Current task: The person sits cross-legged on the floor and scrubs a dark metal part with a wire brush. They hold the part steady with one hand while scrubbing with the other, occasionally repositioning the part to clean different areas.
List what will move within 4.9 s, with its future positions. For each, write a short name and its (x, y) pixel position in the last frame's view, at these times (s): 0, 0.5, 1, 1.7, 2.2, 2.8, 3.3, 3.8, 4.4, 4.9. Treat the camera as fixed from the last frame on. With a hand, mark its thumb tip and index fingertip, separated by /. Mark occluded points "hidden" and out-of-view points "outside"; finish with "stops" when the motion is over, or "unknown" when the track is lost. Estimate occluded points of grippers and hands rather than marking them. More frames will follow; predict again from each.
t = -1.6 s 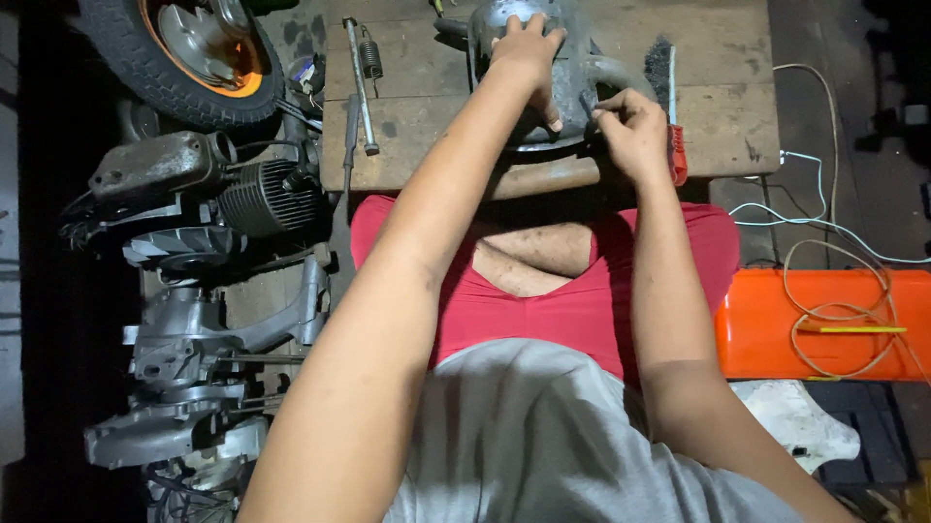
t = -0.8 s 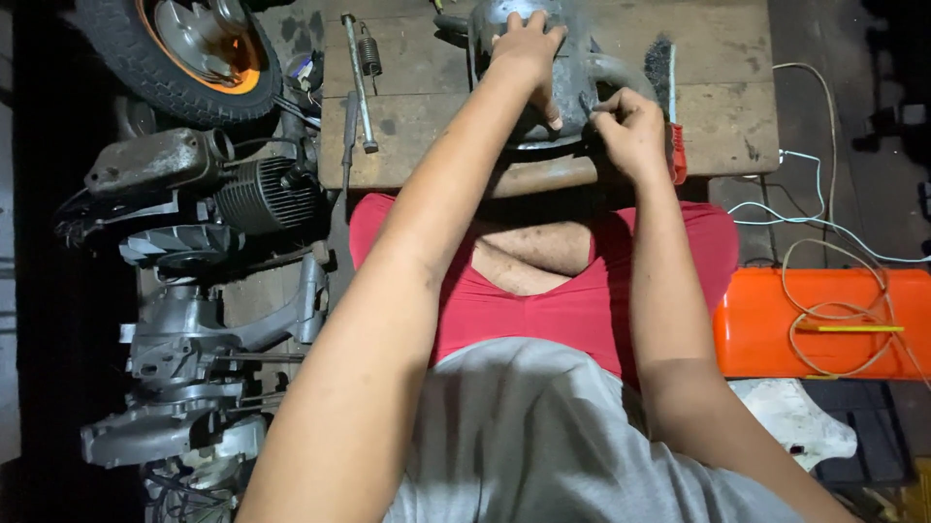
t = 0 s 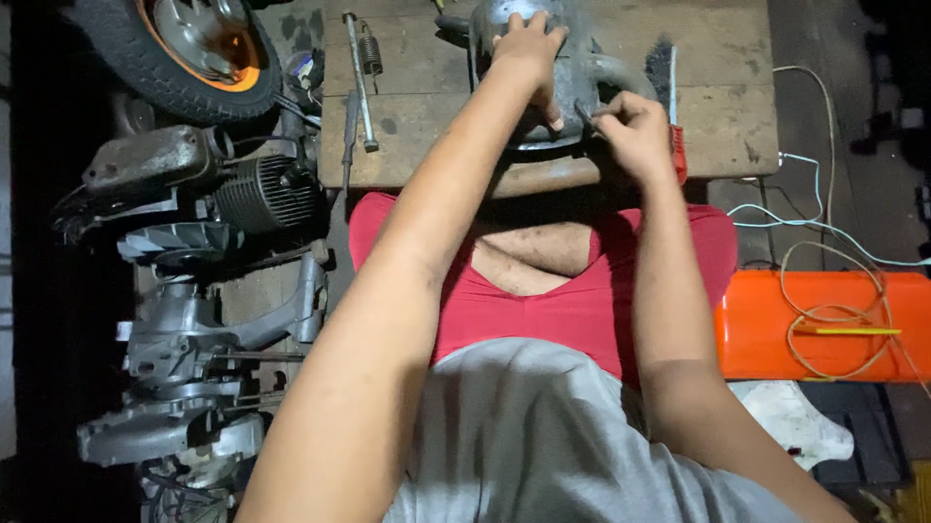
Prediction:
small dark abrasive scrubber: (585, 112) (588, 109) (588, 108) (590, 108) (585, 107) (584, 115) (585, 109) (586, 108) (587, 61) (572, 73)
left hand: (551, 125)/(560, 28) (552, 128)/(561, 29) (548, 127)/(561, 29) (549, 126)/(560, 28) (548, 127)/(559, 29) (548, 129)/(556, 30) (548, 126)/(557, 30) (549, 122)/(548, 23) (558, 54)/(541, 34) (530, 98)/(525, 74)
right hand: (600, 122)/(600, 121) (604, 115)/(608, 122) (604, 114)/(603, 118) (607, 112)/(604, 113) (600, 117)/(600, 116) (604, 119)/(598, 116) (603, 116)/(601, 117) (601, 117)/(600, 116) (576, 66)/(584, 63) (584, 86)/(591, 79)

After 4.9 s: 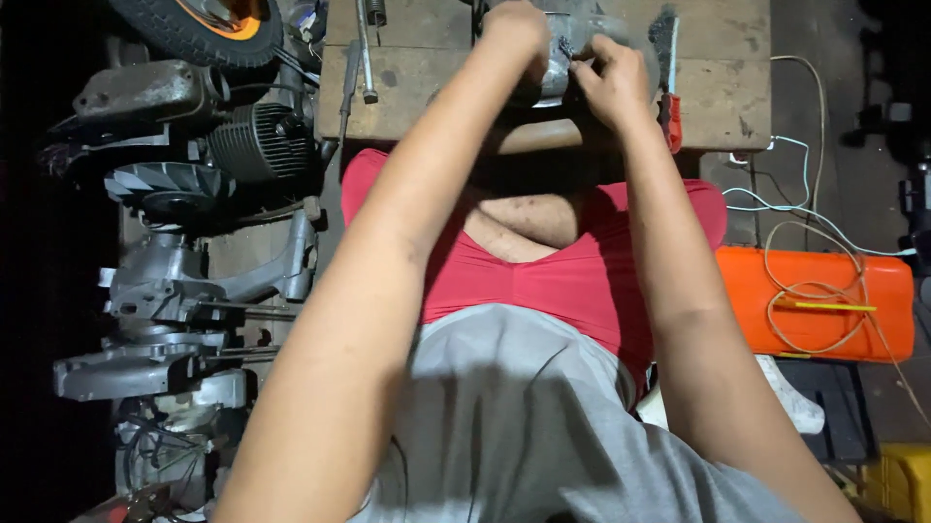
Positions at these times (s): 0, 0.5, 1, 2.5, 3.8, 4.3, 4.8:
left hand: (525, 77)/(521, 51) (526, 73)/(517, 57) (532, 103)/(526, 58) (533, 144)/(528, 64) stops
right hand: (578, 66)/(586, 60) (574, 81)/(581, 78) (574, 84)/(580, 72) (572, 67)/(580, 62) (573, 87)/(582, 77) (569, 64)/(576, 66) (558, 60)/(566, 56)

